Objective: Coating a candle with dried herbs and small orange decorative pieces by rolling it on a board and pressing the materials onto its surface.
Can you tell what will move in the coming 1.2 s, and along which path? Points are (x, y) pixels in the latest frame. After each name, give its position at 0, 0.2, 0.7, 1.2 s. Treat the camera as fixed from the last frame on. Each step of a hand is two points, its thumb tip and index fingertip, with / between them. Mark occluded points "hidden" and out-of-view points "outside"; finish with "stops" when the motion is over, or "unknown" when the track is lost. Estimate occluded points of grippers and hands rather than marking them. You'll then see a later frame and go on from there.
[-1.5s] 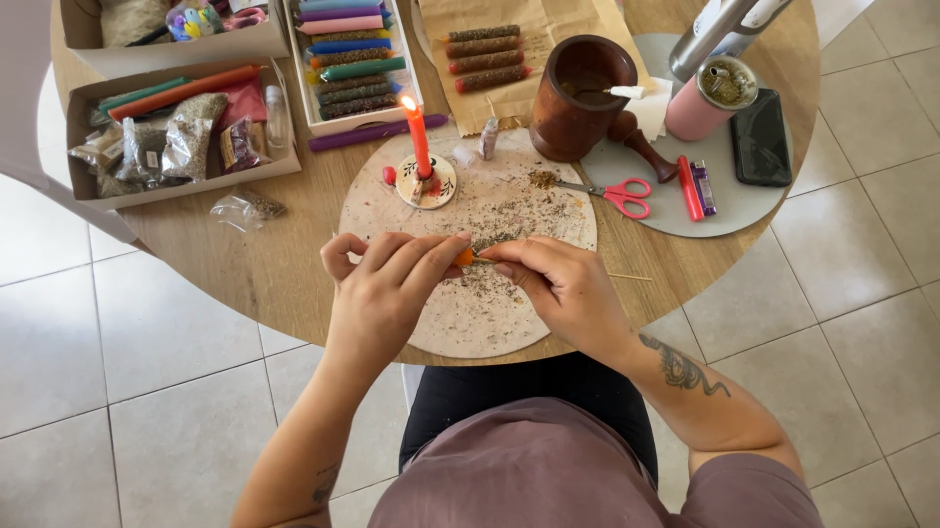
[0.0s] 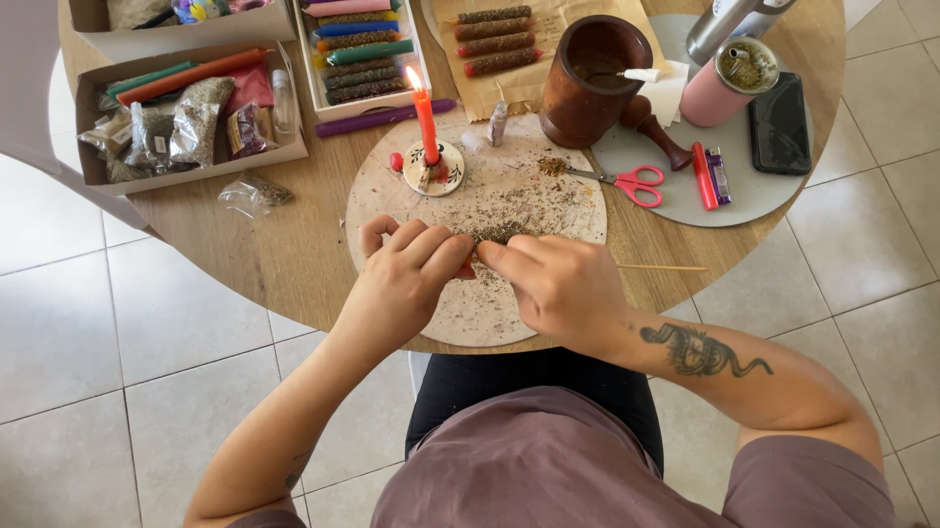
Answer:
thin wooden skewer: (634, 265) (639, 270) (639, 281) (635, 285)
left hand: (457, 251)/(463, 250) (467, 252)/(465, 242) (486, 256)/(485, 230) (487, 252)/(486, 229)
right hand: (514, 261)/(473, 246) (522, 263)/(477, 236) (521, 264)/(492, 241) (520, 262)/(490, 240)

